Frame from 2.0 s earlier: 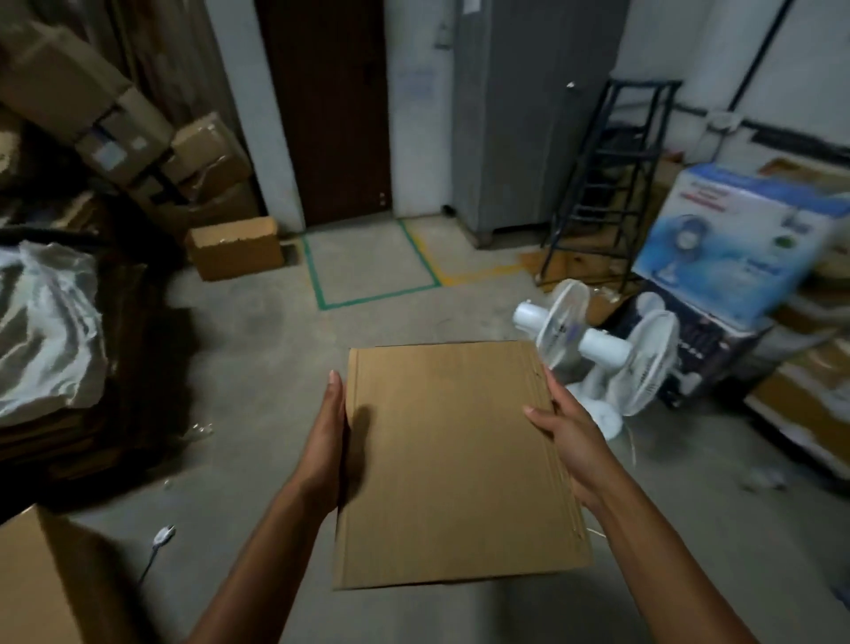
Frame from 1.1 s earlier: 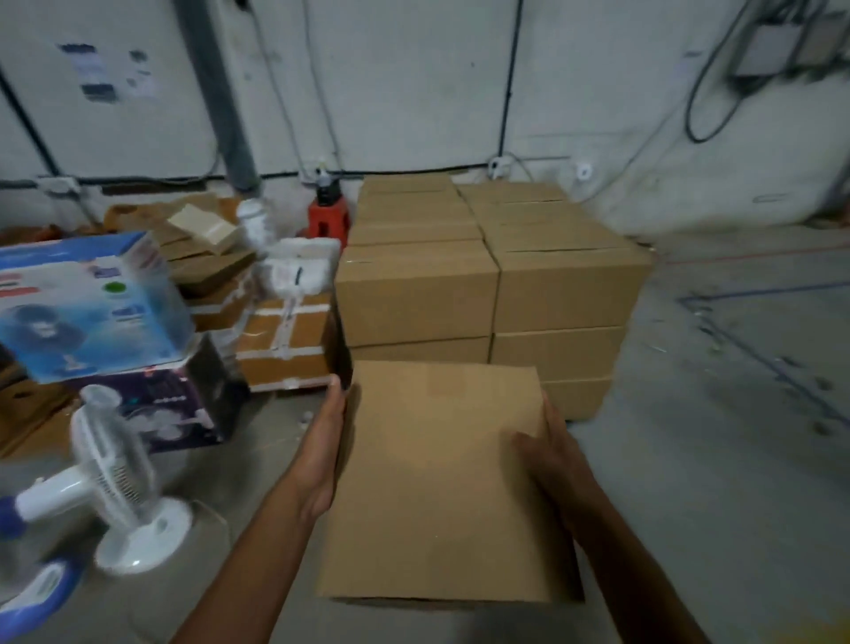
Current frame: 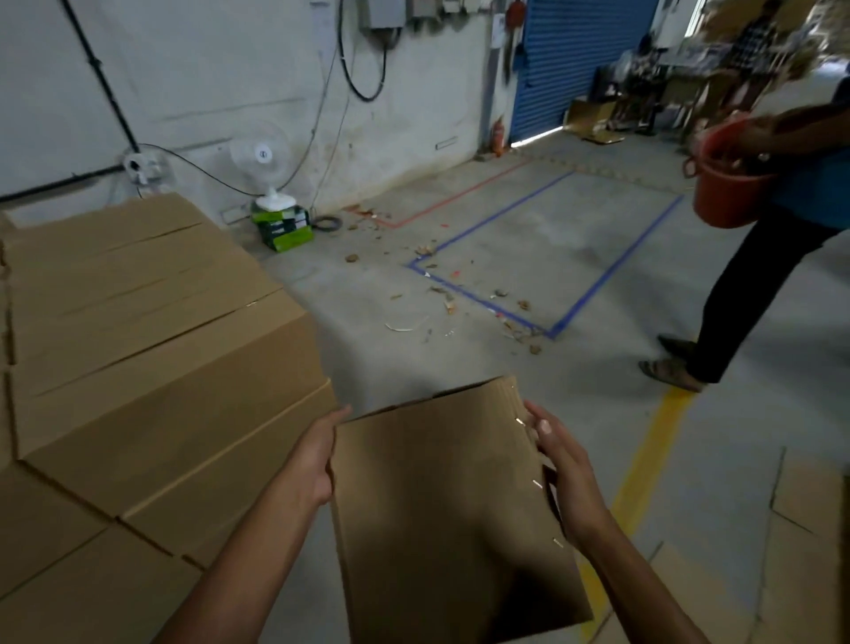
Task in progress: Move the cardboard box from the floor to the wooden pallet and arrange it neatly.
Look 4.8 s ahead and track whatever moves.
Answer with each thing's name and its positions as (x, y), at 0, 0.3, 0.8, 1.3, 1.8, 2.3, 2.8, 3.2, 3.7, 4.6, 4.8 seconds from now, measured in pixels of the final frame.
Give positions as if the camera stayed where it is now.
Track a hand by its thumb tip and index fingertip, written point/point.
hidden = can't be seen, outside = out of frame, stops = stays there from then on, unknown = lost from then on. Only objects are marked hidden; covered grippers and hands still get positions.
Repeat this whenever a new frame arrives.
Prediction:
long brown cardboard box: (452, 511) (468, 393) (424, 246) (388, 188) (337, 170) (267, 139) (215, 144) (177, 154) (144, 174) (118, 183) (117, 182)
left hand: (348, 410)/(372, 432) (405, 347)/(413, 351) (390, 234)/(369, 242) (359, 191)/(367, 188) (317, 176)/(318, 173) (256, 153)/(252, 152) (214, 154)/(205, 156) (186, 160)/(173, 164) (175, 177)/(166, 189) (182, 203)/(145, 196) (182, 201)/(144, 196)
right hand: (546, 421)/(522, 404) (535, 312)/(506, 334) (455, 228)/(464, 249) (415, 175)/(417, 184) (359, 159)/(364, 168) (293, 135)/(293, 140) (233, 133)/(233, 142) (195, 149)/(194, 154) (169, 175)/(166, 181) (149, 184)/(139, 187) (149, 183)/(140, 186)

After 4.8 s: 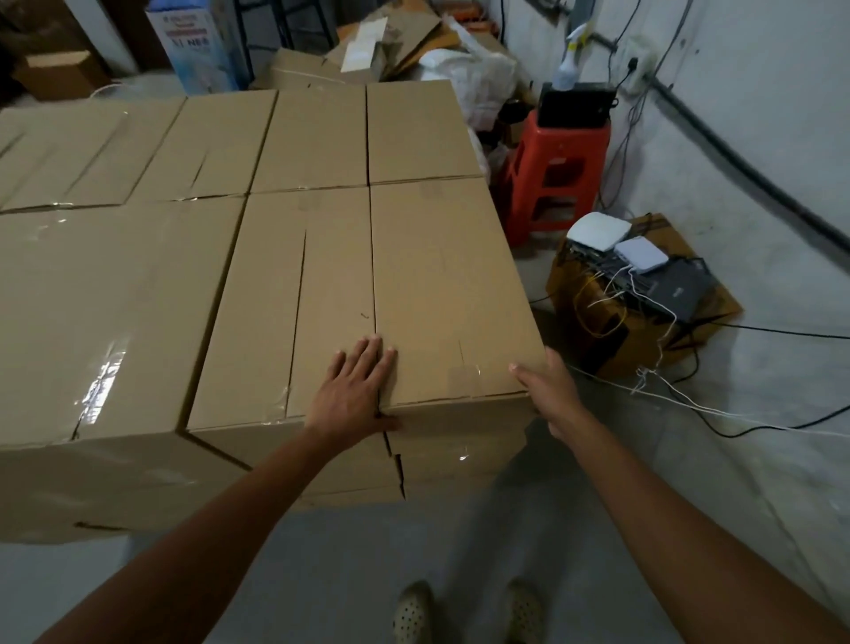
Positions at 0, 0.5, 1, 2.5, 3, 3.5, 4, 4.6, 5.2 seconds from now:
long brown cardboard box: (448, 295) (431, 296) (375, 304) (371, 310) (348, 307) (392, 322) (440, 310) (450, 293) (448, 292)
left hand: (403, 426)/(389, 342) (518, 338)/(496, 297) (547, 327)/(540, 296) (507, 199)/(498, 169) (483, 198)/(493, 171) (491, 189)/(475, 166) (408, 344)/(370, 315) (412, 421)/(390, 341) (402, 418)/(379, 340)
right hand: (511, 366)/(528, 348) (590, 365)/(565, 376) (542, 399)/(528, 409) (504, 264)/(488, 274) (480, 239)/(466, 256) (496, 218)/(477, 240) (513, 286)/(514, 275) (532, 344)/(545, 345) (530, 344)/(533, 345)

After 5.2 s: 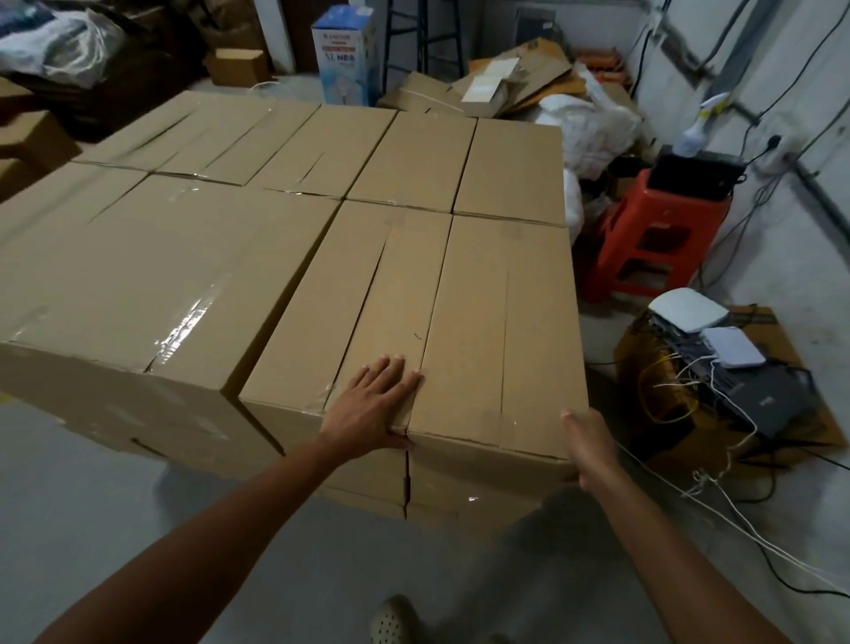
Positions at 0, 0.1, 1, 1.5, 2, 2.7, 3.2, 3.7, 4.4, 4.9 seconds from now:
long brown cardboard box: (502, 332) (502, 333) (512, 304) stops
left hand: (415, 445)/(415, 363) (412, 443)/(411, 361) (219, 418)/(222, 330) (233, 410)/(233, 327) (174, 402)/(168, 324) (97, 376)/(106, 305) (5, 370)/outside outside outside outside/(31, 219)
right hand: (565, 412)/(570, 413) (566, 412)/(580, 411) (338, 430)/(362, 356) (323, 422)/(358, 353) (191, 396)/(218, 329) (140, 382)/(159, 321) (28, 363)/(65, 307) outside/(18, 289) outside/(9, 264) outside/(53, 233)

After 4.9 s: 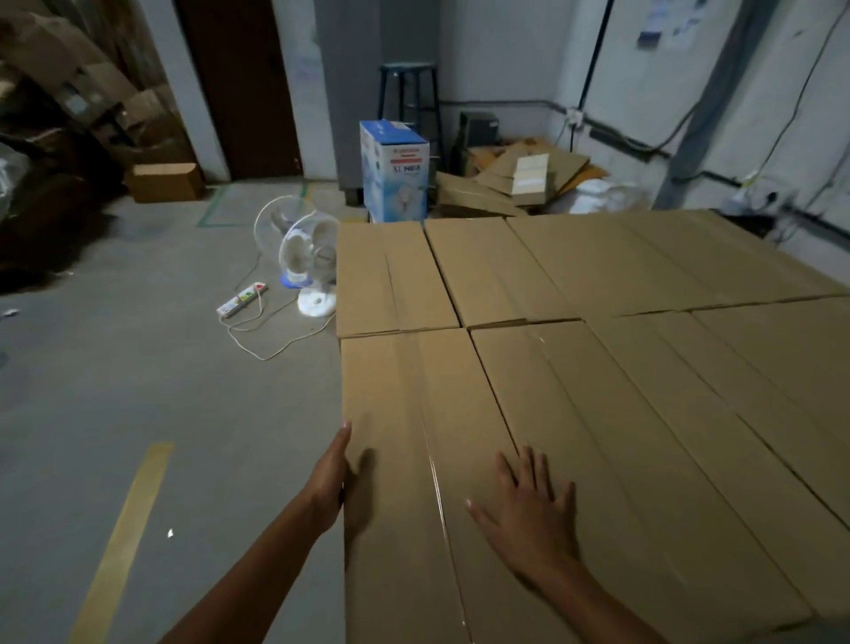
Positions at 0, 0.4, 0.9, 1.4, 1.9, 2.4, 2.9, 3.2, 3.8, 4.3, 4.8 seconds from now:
left hand: (350, 422)/(356, 436) (340, 343)/(361, 355) (352, 306)/(361, 313) (354, 318)/(359, 323) (359, 329)/(358, 331) (375, 243)/(372, 238) (436, 221)/(435, 220) (439, 218)/(431, 226) (443, 225)/(439, 222) (364, 299)/(400, 293) (334, 311)/(387, 310)
right hand: (471, 496)/(501, 449) (436, 407)/(472, 379) (424, 341)/(468, 329) (405, 339)/(448, 324) (397, 348)/(433, 333) (442, 313)/(478, 307) (487, 302)/(524, 317) (482, 292)/(525, 317) (457, 300)/(495, 324) (378, 326)/(418, 350) (375, 349)/(405, 362)

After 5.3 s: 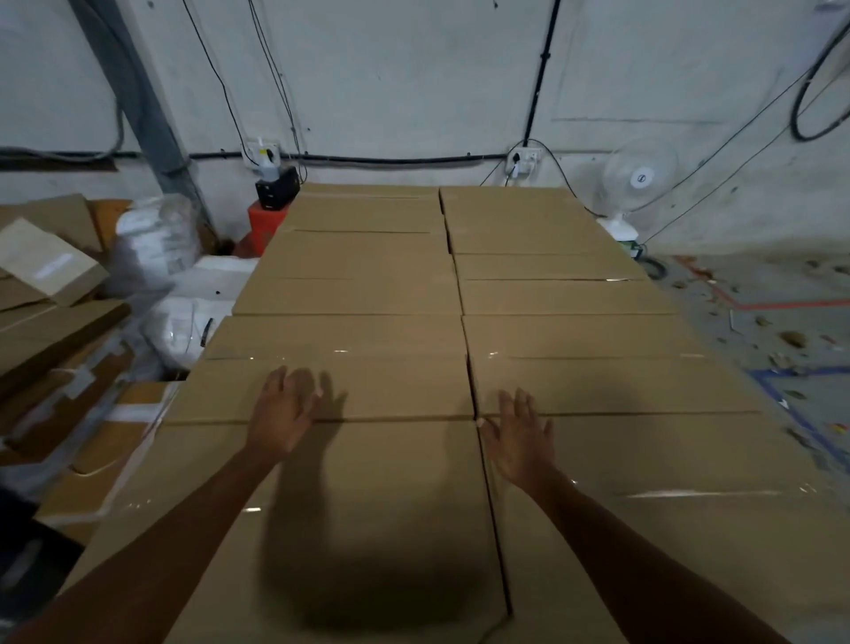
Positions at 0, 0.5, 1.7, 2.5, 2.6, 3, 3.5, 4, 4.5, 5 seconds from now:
left hand: (319, 397)/(295, 386) (241, 365)/(203, 371) (212, 428)/(184, 429) (417, 628)/(409, 531) (415, 628)/(407, 532) (418, 631)/(408, 532) (325, 533)/(323, 472) (146, 395)/(175, 404) (188, 371)/(215, 384) (229, 294)/(252, 314)
right hand: (483, 421)/(506, 395) (449, 367)/(489, 355) (439, 429)/(455, 400) (472, 560)/(487, 498) (472, 559)/(486, 498) (473, 556)/(484, 496) (398, 523)/(424, 469) (224, 442)/(260, 403) (211, 395)/(260, 376) (231, 338)/(281, 326)

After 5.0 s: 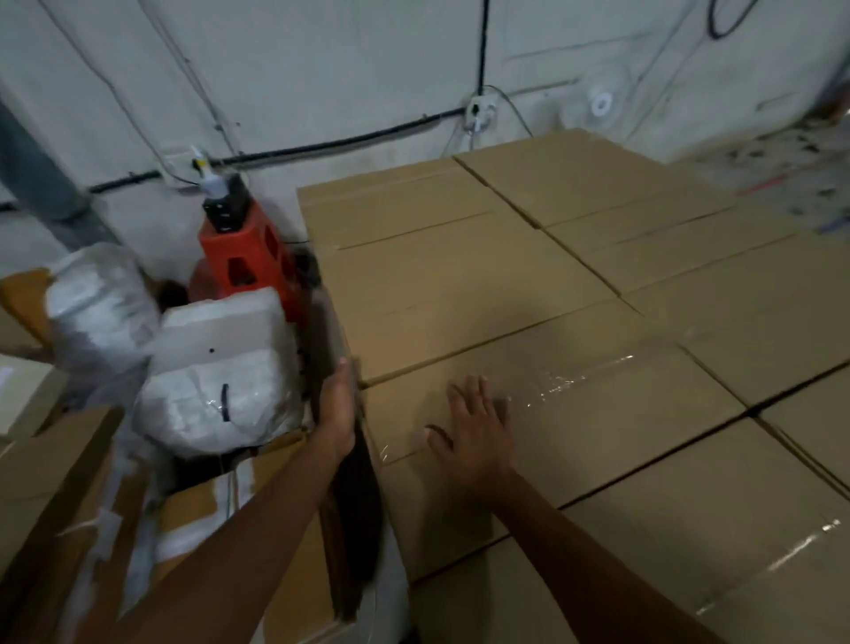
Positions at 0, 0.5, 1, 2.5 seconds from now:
left hand: (343, 360)/(360, 372) (374, 361)/(357, 358) (370, 368)/(359, 363) (333, 286)/(339, 285)
right hand: (429, 425)/(450, 381) (416, 417)/(445, 376) (412, 402)/(449, 369) (400, 336)/(430, 313)

